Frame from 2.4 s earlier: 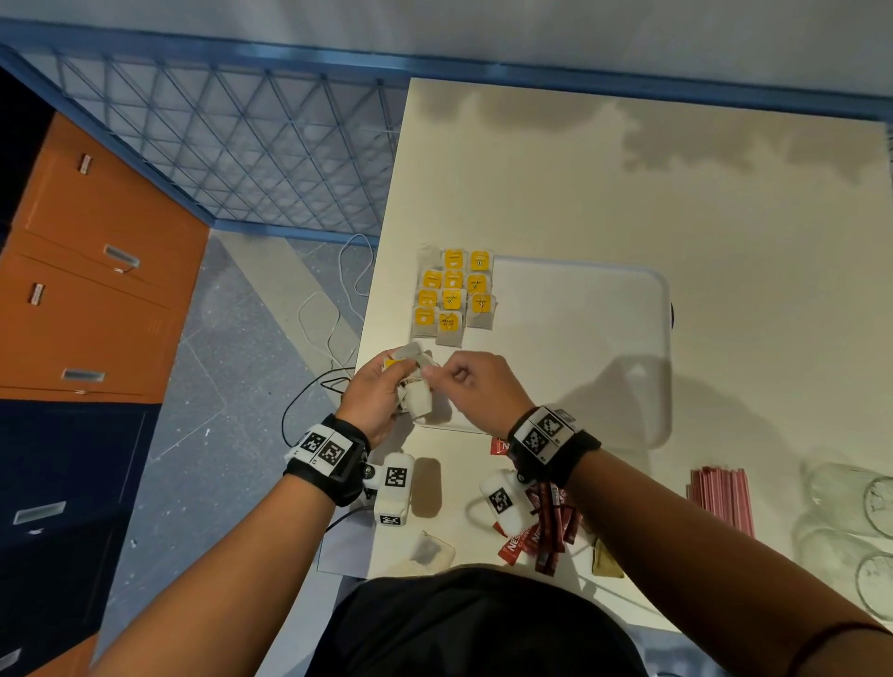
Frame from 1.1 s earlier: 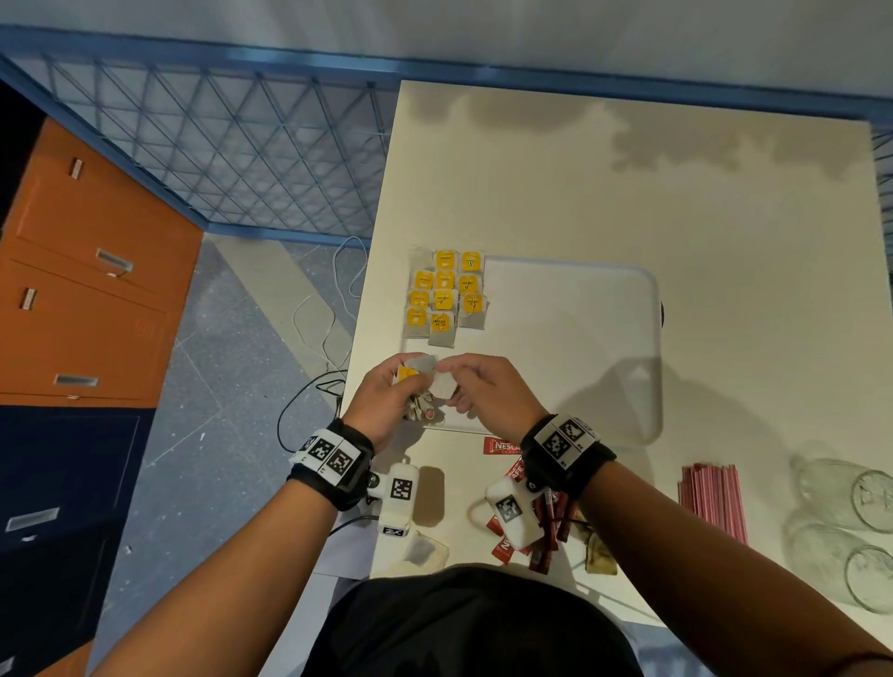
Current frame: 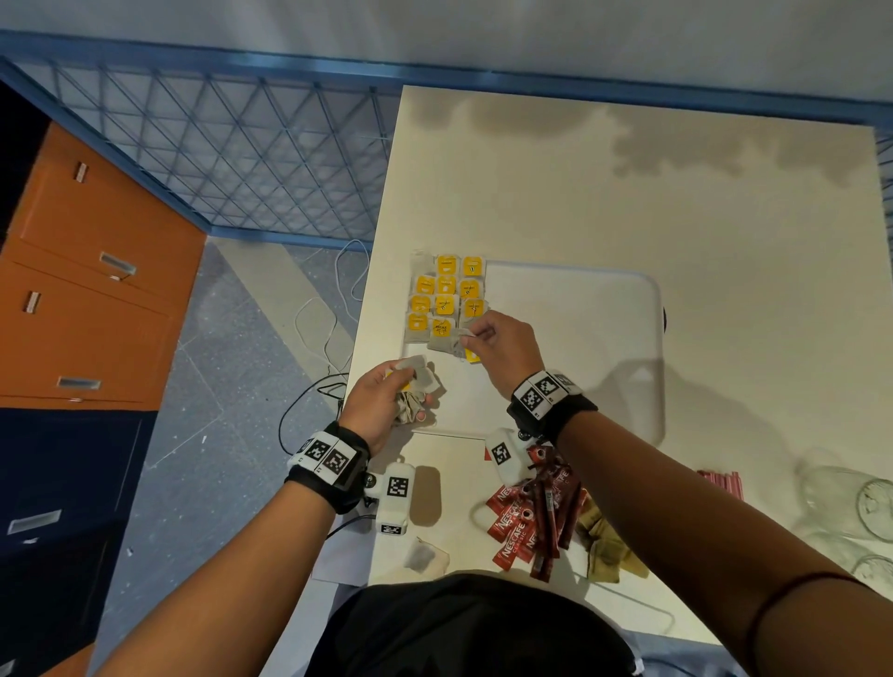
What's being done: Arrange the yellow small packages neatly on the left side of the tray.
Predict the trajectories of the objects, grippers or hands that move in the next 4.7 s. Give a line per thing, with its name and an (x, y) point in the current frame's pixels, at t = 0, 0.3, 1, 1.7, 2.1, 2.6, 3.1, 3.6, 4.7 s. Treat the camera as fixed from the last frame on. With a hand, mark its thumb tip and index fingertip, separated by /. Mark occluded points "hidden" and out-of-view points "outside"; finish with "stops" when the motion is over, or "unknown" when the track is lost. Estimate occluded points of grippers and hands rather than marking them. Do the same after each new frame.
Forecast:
bunch of yellow-tagged tea bags: (414, 391) (412, 391) (416, 394) (421, 418) (420, 419) (421, 418) (420, 429) (415, 430) (417, 421)
yellow-tagged tea bag: hidden hidden (423, 372) (443, 381) (451, 382) (444, 388) (451, 408) stops
left hand: (412, 374)/(424, 368) (410, 373)/(421, 368) (422, 394)/(433, 369) (436, 391)/(444, 386) (433, 382)/(443, 392) (442, 394)/(446, 391) (445, 413)/(461, 387) (442, 421)/(452, 412) (451, 398)/(451, 407)
right hand: (462, 339)/(468, 338) (466, 331)/(477, 336) (451, 343)/(457, 328) (460, 377)/(459, 378) (470, 378)/(469, 380) (464, 390)/(457, 392) (467, 400)/(440, 382) (473, 384)/(449, 373) (466, 389)/(443, 381)

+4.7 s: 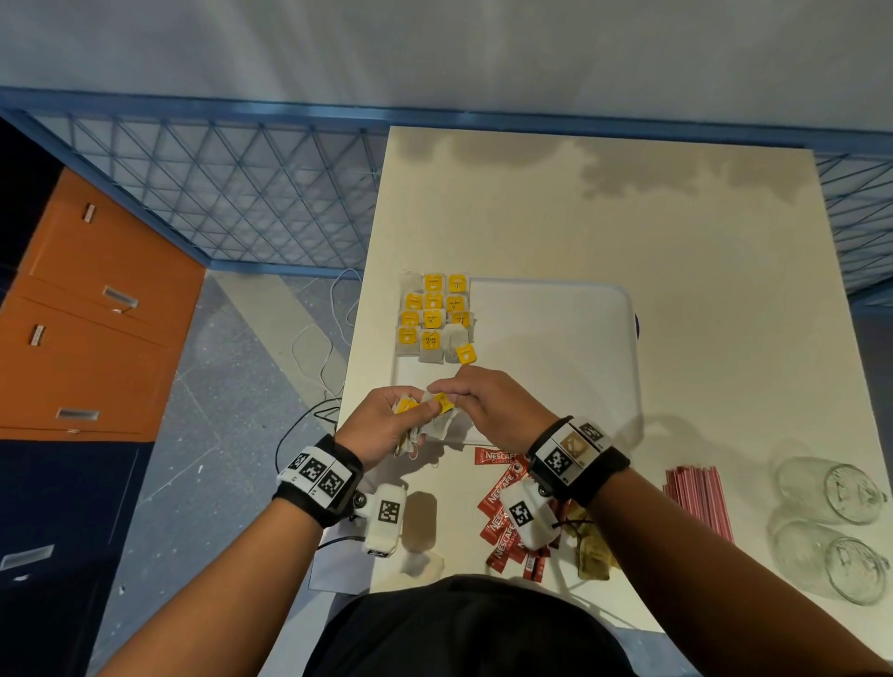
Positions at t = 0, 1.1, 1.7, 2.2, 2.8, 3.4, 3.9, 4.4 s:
bunch of yellow-tagged tea bags: (407, 423) (363, 422) (387, 420) (406, 428) (421, 431) (420, 421) (413, 402) (414, 403)
yellow-tagged tea bag: (441, 413) (401, 354) stops
yellow-tagged tea bag: hidden hidden (386, 403) (414, 405) (445, 393) (450, 396) (460, 356) (456, 356)
left hand: (438, 401)/(439, 409) (367, 397)/(378, 392) (393, 411)/(394, 389) (423, 414)/(426, 393) (436, 389)/(450, 398) (438, 397)/(439, 402) (415, 386)/(432, 372) (419, 406)/(434, 376)
right hand: (453, 393)/(431, 387) (410, 348)/(410, 354) (401, 370)/(402, 376) (426, 398)/(423, 404) (457, 388)/(451, 392) (455, 402)/(455, 392) (458, 357)/(468, 364) (459, 350)/(468, 351)

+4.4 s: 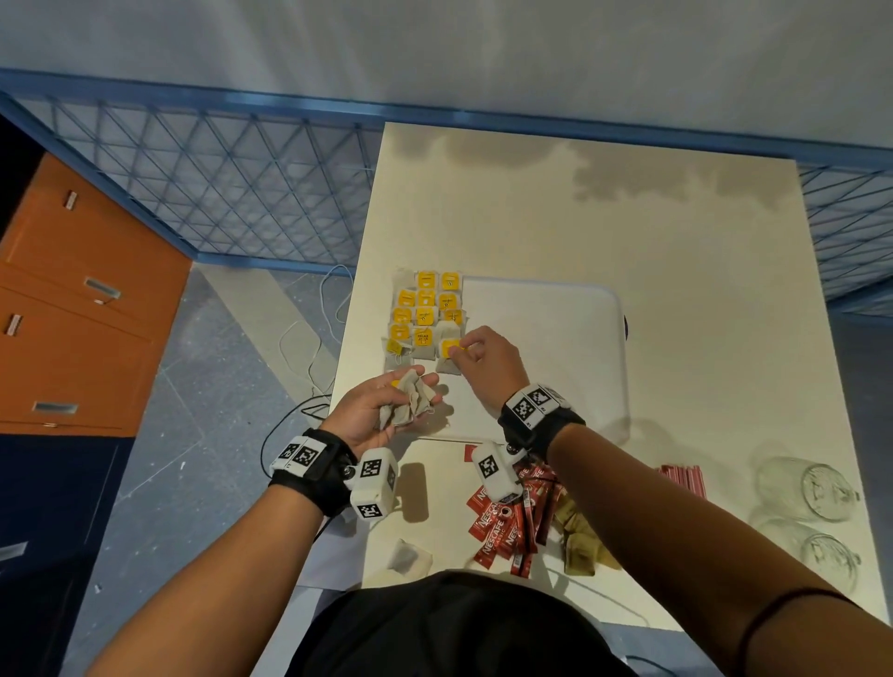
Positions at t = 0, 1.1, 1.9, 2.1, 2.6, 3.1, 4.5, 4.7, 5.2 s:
bunch of yellow-tagged tea bags: (406, 399) (394, 415) (384, 417) (404, 416) (409, 417) (393, 410) (389, 406) (389, 408) (384, 413)
yellow-tagged tea bag: hidden (431, 380) (479, 346) (456, 368) (440, 394) (425, 398) (426, 356) stops
yellow-tagged tea bag: hidden hidden hidden hidden hidden hidden hidden (406, 399) (430, 384)
left hand: (411, 403)/(426, 373) (408, 391)/(423, 373) (400, 392)/(408, 374) (420, 373)/(432, 385) (429, 391)/(431, 398) (411, 398)/(412, 404) (397, 412)/(410, 376) (402, 409)/(412, 377) (402, 400)/(397, 388)
right hand: (451, 347)/(460, 348) (449, 370)/(436, 367) (493, 350)/(483, 349) (473, 371)/(465, 368) (457, 404)/(446, 397) (432, 395)/(430, 390) (421, 375)/(422, 388) (415, 408)/(419, 405) (437, 385)/(446, 392)

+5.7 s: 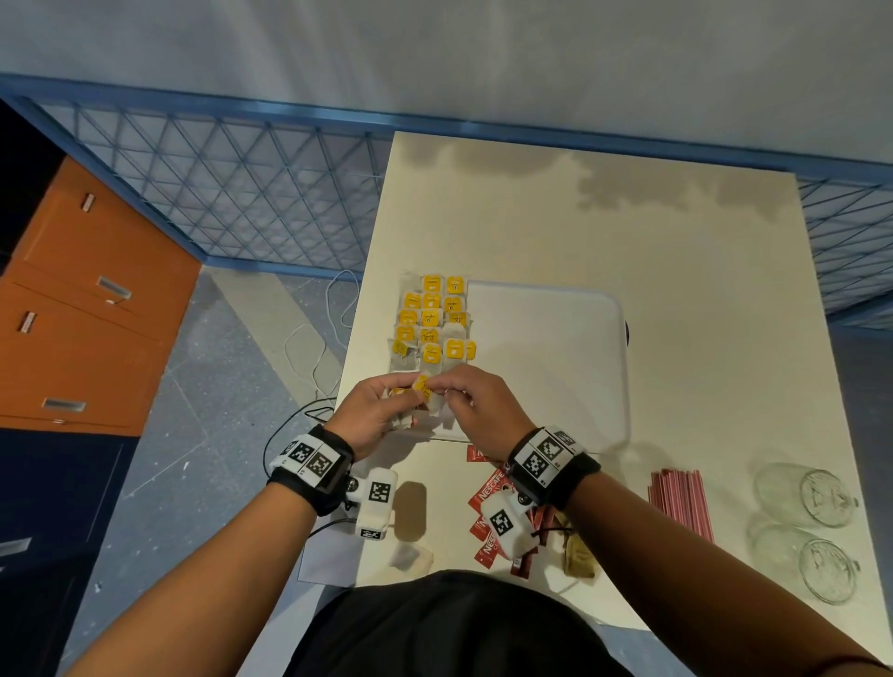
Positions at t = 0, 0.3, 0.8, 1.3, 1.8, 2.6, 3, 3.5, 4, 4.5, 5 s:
bunch of yellow-tagged tea bags: (402, 410) (404, 414) (404, 409) (371, 410) (363, 405) (391, 402) (403, 401) (402, 418) hidden hidden hidden
yellow-tagged tea bag: (424, 389) (423, 394) (428, 395) (412, 378) (405, 360) stops
yellow-tagged tea bag: hidden hidden hidden hidden hidden (402, 410) (415, 405) (433, 393) (434, 388) (435, 384) (440, 383)
left hand: (423, 397)/(431, 382) (420, 394)/(428, 385) (426, 398)/(430, 383) (383, 384)/(389, 385) (359, 397)/(373, 377) (388, 391)/(405, 371) (407, 386)/(421, 371) (418, 383)/(424, 382) (430, 389)/(431, 384) stops
right hand: (451, 391)/(429, 384) (442, 387)/(434, 381) (436, 396)/(437, 405) (417, 375)/(423, 379) (408, 360)/(412, 367) (412, 405)/(412, 403) (427, 405)/(424, 399) (449, 384)/(450, 392) (450, 391)/(443, 370) (438, 390)/(446, 393) (446, 386)/(451, 376)

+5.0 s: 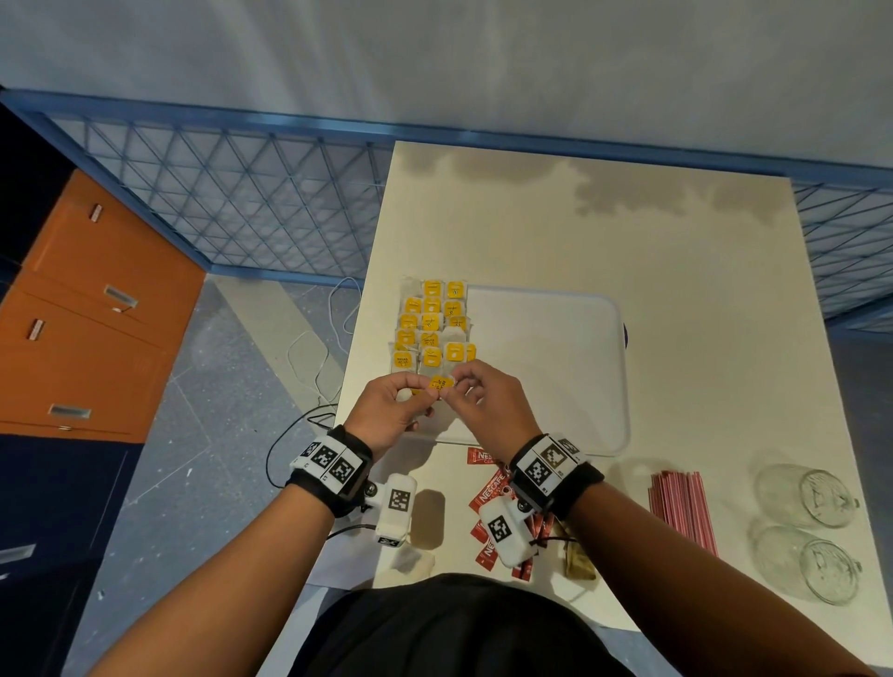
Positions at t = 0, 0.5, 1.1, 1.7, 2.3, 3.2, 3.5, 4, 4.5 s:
yellow-tagged tea bag: (440, 385) (443, 396) (449, 397) (452, 378) (454, 368) stops
yellow-tagged tea bag: hidden hidden hidden hidden (420, 411) (438, 393) (438, 400) (441, 398) (445, 409)
left hand: (436, 393)/(434, 390) (435, 401)/(438, 382) (441, 403)/(440, 409) (412, 417)/(426, 399) (409, 410)/(426, 397) (431, 403)/(435, 398) (431, 398)/(431, 394) (422, 398)/(437, 403) (431, 396)/(438, 388)
right hand: (446, 388)/(451, 378) (452, 390)/(434, 384) (451, 396)/(441, 377) (460, 373)/(458, 371) (436, 407)/(428, 395) (455, 396)/(455, 396) (448, 408)/(446, 407) (456, 392)/(453, 398) (451, 402)/(445, 401)

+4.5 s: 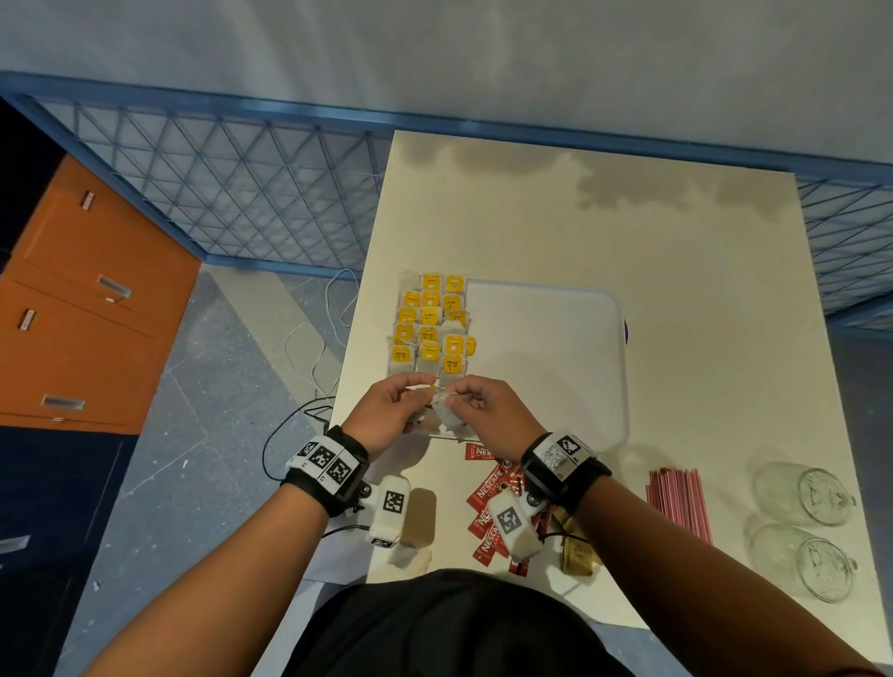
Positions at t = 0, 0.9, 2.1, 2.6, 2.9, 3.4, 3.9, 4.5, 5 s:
yellow-tagged tea bag: (444, 405) (441, 404) (446, 396) (443, 382) stops
yellow-tagged tea bag: hidden hidden (410, 412) (416, 403) (418, 405) (426, 412) (434, 411) (432, 413) (423, 386)
left hand: (429, 392)/(437, 383) (439, 401)/(434, 401) (403, 411)/(421, 394) (409, 417)/(416, 383) (416, 423)/(424, 386) (409, 435)/(432, 399) (424, 409)/(430, 403) (422, 399)/(429, 391) (413, 380)/(416, 384)
right hand: (450, 397)/(443, 397) (451, 391)/(446, 387) (452, 388)/(443, 383) (444, 374)/(447, 365) (422, 407)/(421, 402) (434, 419)/(435, 410) (454, 423)/(447, 419) (439, 411)/(440, 410) (442, 393)/(445, 391)

